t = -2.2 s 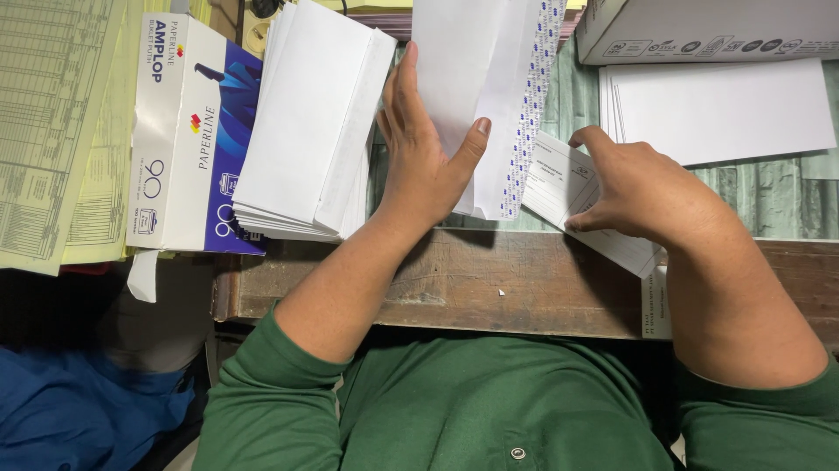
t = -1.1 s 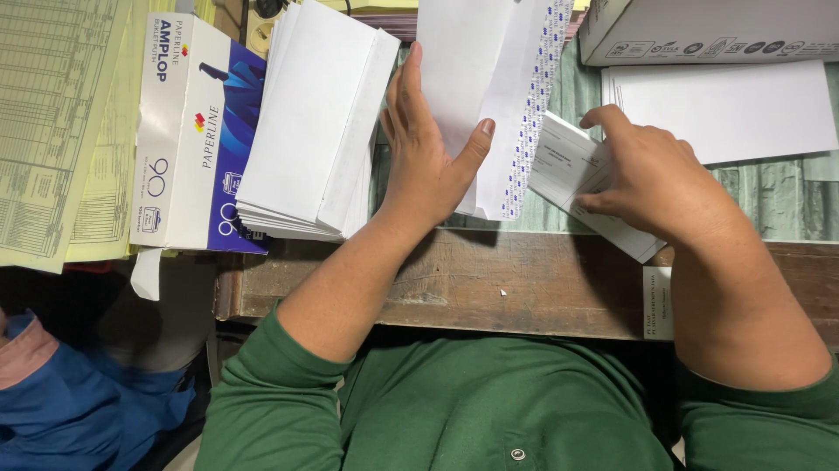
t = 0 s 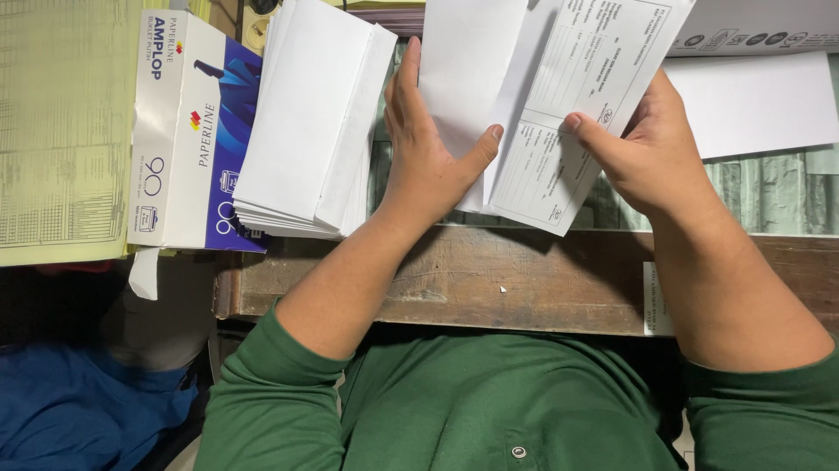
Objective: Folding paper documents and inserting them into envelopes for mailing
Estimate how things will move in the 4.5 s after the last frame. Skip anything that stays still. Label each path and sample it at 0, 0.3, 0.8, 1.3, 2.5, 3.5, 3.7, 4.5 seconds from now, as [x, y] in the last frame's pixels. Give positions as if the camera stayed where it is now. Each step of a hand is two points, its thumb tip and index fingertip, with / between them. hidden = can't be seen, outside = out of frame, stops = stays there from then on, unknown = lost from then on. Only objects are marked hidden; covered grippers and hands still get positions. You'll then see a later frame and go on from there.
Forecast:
white envelope: [477, 85] [479, 89] [486, 89] [507, 101] [529, 126] [524, 143] [571, 114] [465, 98]
left hand: [497, 131]/[411, 45] [500, 134]/[407, 45] [505, 139]/[412, 43] [521, 145]/[424, 46] [501, 145]/[483, 78] [490, 125]/[498, 108] [459, 131]/[445, 118] [373, 147]/[263, 70]
right hand: [573, 114]/[592, 69] [560, 120]/[578, 74] [560, 119]/[574, 76] [557, 122]/[571, 84] [545, 137]/[547, 117] [533, 124]/[529, 122] [603, 120]/[577, 101] [472, 91]/[475, 80]

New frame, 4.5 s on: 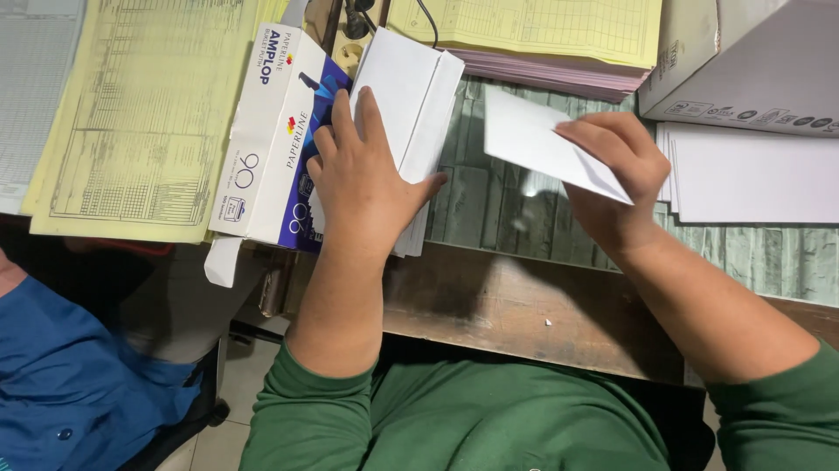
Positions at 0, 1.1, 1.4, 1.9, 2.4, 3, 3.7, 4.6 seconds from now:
white envelope: [544, 141] [375, 130] stops
yellow printed form: [527, 26] [527, 26] [520, 9] [527, 5] [618, 18] [585, 143] [556, 225] [532, 229]
left hand: [445, 173]/[362, 92] [556, 221]/[553, 187] [569, 276]/[562, 264] [566, 250]/[562, 245] [543, 162]/[558, 146] [548, 192]/[556, 173] [568, 319]/[587, 302] [569, 278]/[555, 222]
right hand: [558, 136]/[564, 127] [608, 65]/[580, 23] [624, 68]/[598, 53] [643, 18]/[623, 22] [679, 105]/[652, 100] [596, 261]/[625, 174] [676, 285]/[711, 233] [594, 302]/[564, 256]

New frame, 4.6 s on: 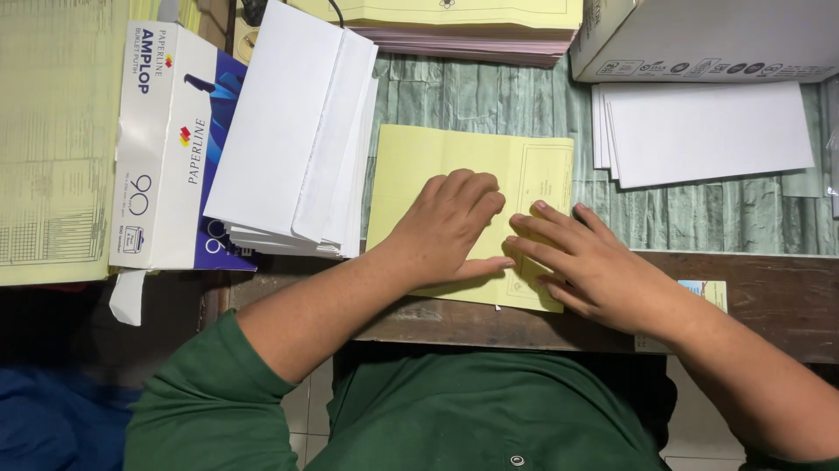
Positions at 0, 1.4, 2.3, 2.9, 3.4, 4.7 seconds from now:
yellow printed form: [472, 216] [471, 221] [539, 100] [522, 183] [502, 191] [497, 183]
left hand: [512, 263]/[494, 207] [514, 296]/[514, 183] [499, 245]/[441, 135] [488, 235]/[489, 182] [480, 208]/[488, 141] [500, 274]/[500, 159]
right hand: [540, 285]/[506, 241] [547, 246]/[564, 182] [633, 135]/[643, 111] [582, 193]/[592, 180] [528, 208]/[528, 182] [552, 191]/[560, 127]

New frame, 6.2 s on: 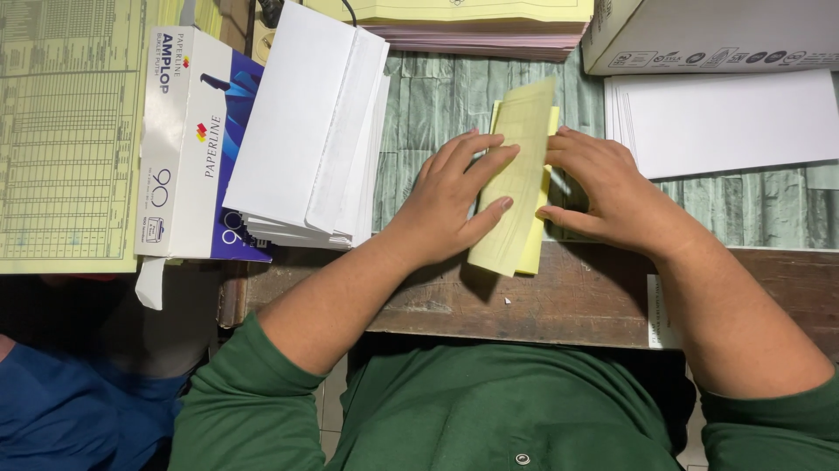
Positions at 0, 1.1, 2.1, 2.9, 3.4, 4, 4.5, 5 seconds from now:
yellow printed form: [516, 181] [509, 187] [528, 208] [533, 207] [539, 174] [551, 175] [541, 189] [541, 189]
white envelope: [732, 123] [732, 123] [732, 123] [732, 123] [722, 123] [760, 108] [653, 159] [569, 200]
left hand: [508, 201]/[516, 150] [507, 216]/[498, 151] [523, 283]/[520, 186] [529, 307]/[515, 207] [528, 256]/[523, 176] [531, 245]/[529, 171] [559, 223]/[520, 106] [539, 201]/[524, 164]
right hand: [539, 215]/[535, 163] [530, 189]/[519, 147] [547, 188]/[555, 157] [535, 185]/[517, 129] [727, 181]/[693, 167] [764, 121]/[751, 90] [673, 141]/[695, 80] [595, 177]/[599, 150]

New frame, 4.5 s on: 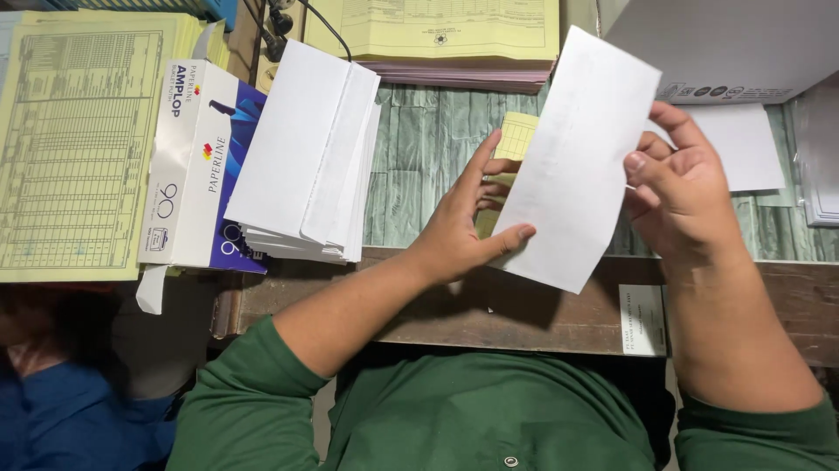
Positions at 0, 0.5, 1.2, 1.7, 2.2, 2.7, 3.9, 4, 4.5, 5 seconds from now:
yellow printed form: [516, 141] [516, 141] [516, 141] [516, 141] [516, 141] [516, 141] [516, 141] [516, 141] [514, 189] [510, 183]
white envelope: [574, 160] [536, 197] [518, 202] [499, 216] [534, 206] [608, 116] [445, 110] [450, 108] [440, 106] [429, 112]
left hand: [530, 231]/[494, 131] [512, 213]/[501, 182] [496, 194]/[514, 181] [476, 171]/[503, 177] [447, 153]/[518, 173] [509, 217]/[494, 141] [469, 158]/[383, 90] [470, 158]/[381, 91] [450, 145]/[372, 87] [444, 149]/[365, 86]
right hand: [627, 161]/[644, 110] [565, 194]/[567, 170] [602, 159]/[619, 93] [526, 234]/[503, 191] [533, 220]/[544, 205] [597, 171]/[609, 181] [588, 178]/[565, 153] [559, 188]/[541, 143] [525, 206]/[488, 176] [534, 187]/[537, 193]

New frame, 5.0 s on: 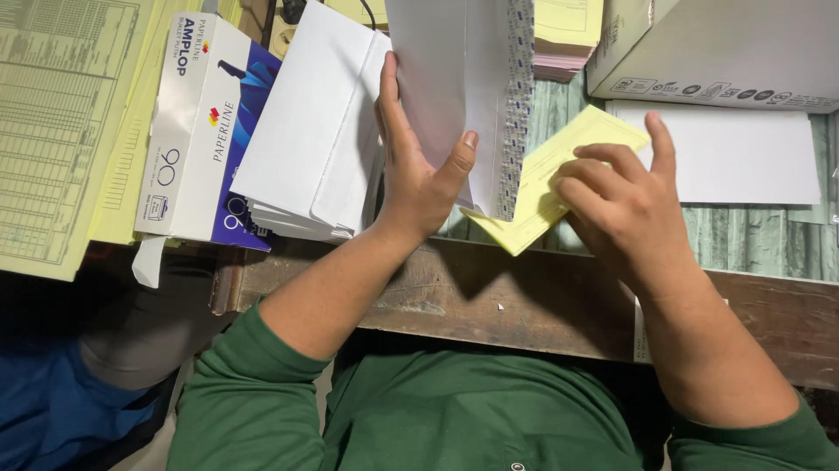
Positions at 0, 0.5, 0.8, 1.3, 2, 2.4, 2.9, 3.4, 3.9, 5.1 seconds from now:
yellow printed form: [557, 179] [535, 211] [541, 216] [555, 219] [712, 136] [624, 155] [604, 156] [608, 152] [601, 153] hidden
white envelope: [461, 92] [477, 105] [482, 107] [488, 107] [491, 105] [520, 115] [528, 118] [546, 123] [548, 126] [516, 157]
left hand: [471, 134]/[391, 57] [481, 139]/[401, 60] [488, 141]/[407, 60] [491, 143]/[413, 65] [494, 149]/[413, 67] [512, 170]/[441, 77] [522, 185]/[455, 84] [534, 201]/[473, 97] [540, 206]/[474, 93] [500, 169]/[497, 138]
right hand: [560, 182]/[563, 188] [508, 245]/[541, 179] [509, 249]/[543, 181] [507, 249]/[551, 187] [688, 168]/[726, 117] [610, 169]/[652, 133] [596, 165]/[610, 138] [587, 165]/[590, 147] [585, 180]/[585, 155] [561, 187]/[555, 156]

